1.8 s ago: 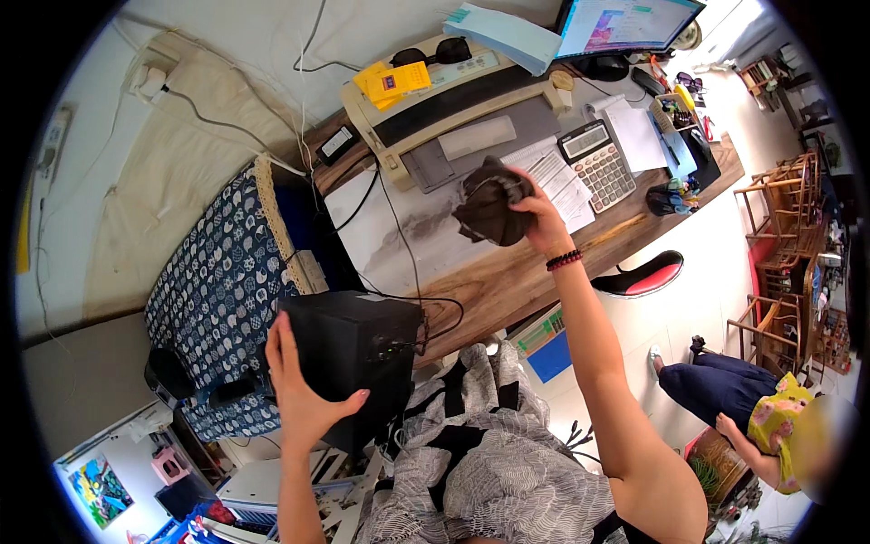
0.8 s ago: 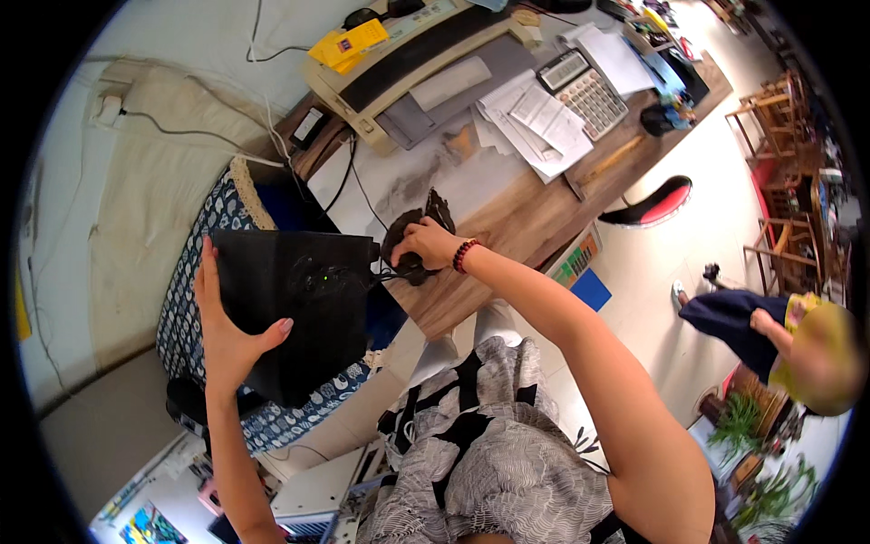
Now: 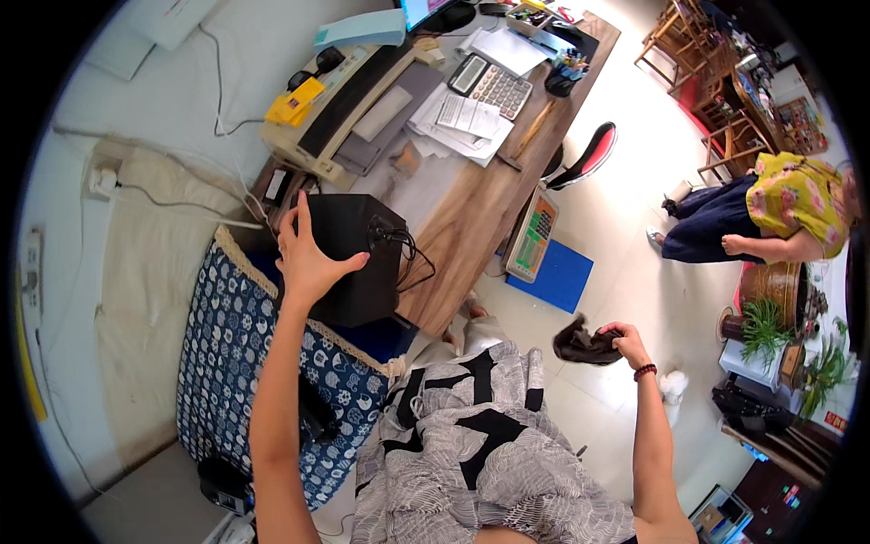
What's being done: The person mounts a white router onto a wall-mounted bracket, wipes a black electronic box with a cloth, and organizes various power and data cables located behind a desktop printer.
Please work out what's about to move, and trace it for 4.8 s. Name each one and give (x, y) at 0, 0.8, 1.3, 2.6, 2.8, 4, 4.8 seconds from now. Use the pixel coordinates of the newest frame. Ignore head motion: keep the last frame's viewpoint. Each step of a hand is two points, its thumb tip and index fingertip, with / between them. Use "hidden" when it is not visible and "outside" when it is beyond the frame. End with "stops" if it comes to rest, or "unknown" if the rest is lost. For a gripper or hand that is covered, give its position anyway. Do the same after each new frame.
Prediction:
black electronic box: (351, 256) (372, 242) (362, 241) (372, 231) (376, 224) (391, 247) (391, 247)
dark brown cloth: (586, 343) (556, 312) (426, 238) (478, 204) (483, 159) (405, 180) (470, 148)
left hand: (360, 260)/(301, 192) (398, 246)/(338, 185) (381, 282)/(323, 239) (396, 274)/(326, 240) (395, 277)/(325, 243) (295, 221)/(285, 211) (292, 213)/(292, 217)
right hand: (613, 347)/(600, 334) (569, 318)/(565, 282) (415, 266)/(416, 236) (511, 201)/(492, 159) (519, 157)/(498, 116) (378, 161)/(386, 157) (487, 128)/(477, 121)

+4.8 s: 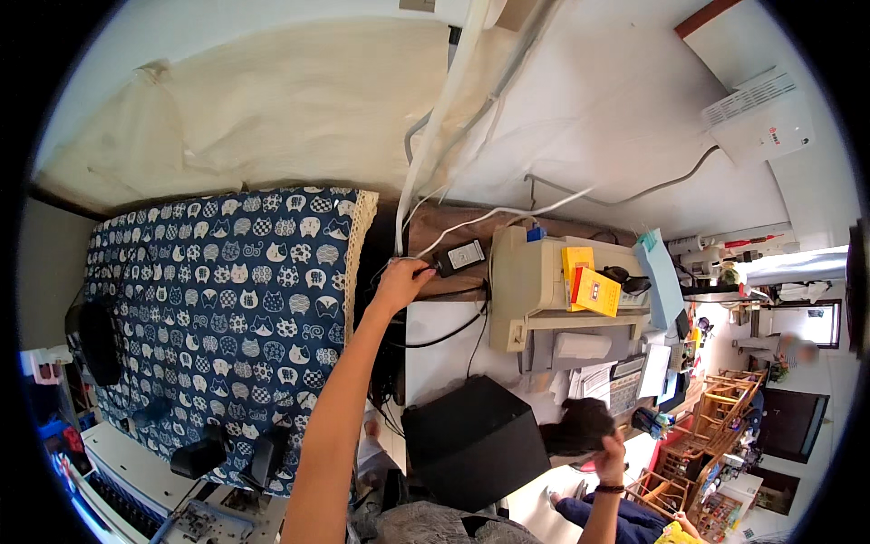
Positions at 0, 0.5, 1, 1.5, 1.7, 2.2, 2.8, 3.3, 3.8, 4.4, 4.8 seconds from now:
dark brown cloth: (579, 428) (479, 334) (487, 338) (468, 327) (468, 331) (470, 332) (478, 348) (480, 345) stops
black power adapter with white label: (461, 257) (458, 268) (457, 266) (470, 277) (465, 279) (458, 275) (439, 281) (452, 289) (441, 301) (451, 299) (447, 305)
left hand: (433, 274)/(426, 271) (433, 292)/(432, 291) (426, 289)/(427, 293) (431, 294)/(431, 295) (430, 294)/(430, 294) (425, 292)/(425, 290) (426, 293)/(424, 286) (433, 310)/(430, 299) (434, 317)/(424, 301) (421, 313)/(424, 293) (433, 328)/(424, 301)
right hand: (602, 441)/(602, 421) (472, 296)/(482, 274) (473, 294)/(468, 274) (457, 317)/(448, 292) (463, 319)/(456, 297) (467, 320)/(463, 294) (455, 282)/(454, 263) (472, 277)/(470, 268) (455, 302)/(452, 289) (466, 285)/(468, 275) (462, 289)/(464, 273)

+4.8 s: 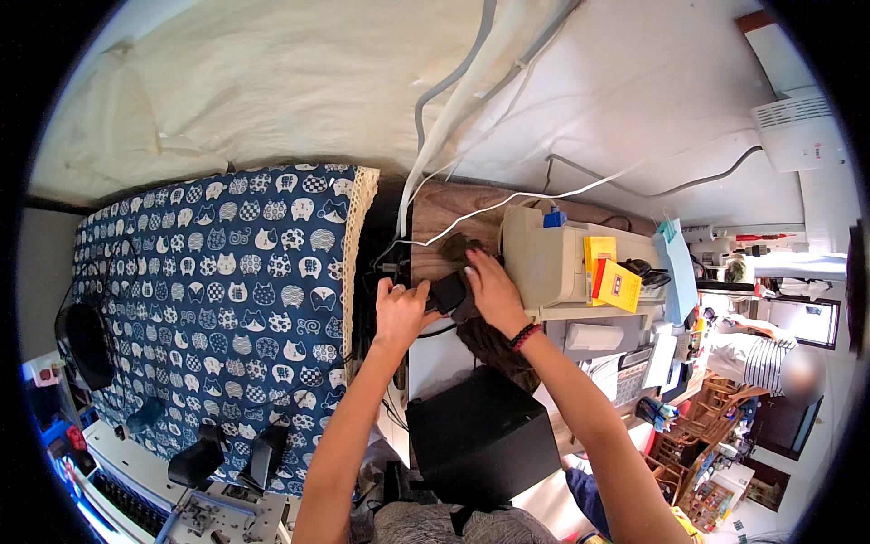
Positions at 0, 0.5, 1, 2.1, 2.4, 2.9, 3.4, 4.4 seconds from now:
dark brown cloth: (484, 326) (487, 304) (476, 307) (540, 330) (559, 406) (539, 396) (539, 396) hidden
black power adapter with white label: (447, 292) (419, 259) (383, 245) (414, 290) (390, 283) (409, 314) (411, 331) (409, 385)
left hand: (432, 317)/(423, 289) (412, 286)/(388, 291) (384, 265)/(359, 282) (387, 306)/(369, 299) (369, 300)/(353, 306) (387, 329)/(362, 322) (390, 355)/(369, 341) (393, 416)/(376, 408)
right hand: (463, 275)/(464, 257) (453, 229)/(477, 205) (417, 220)/(407, 194) (631, 383)/(619, 373) (621, 430)/(607, 420) (566, 227)/(557, 200) (450, 139)/(450, 144) (406, 166)/(396, 169)

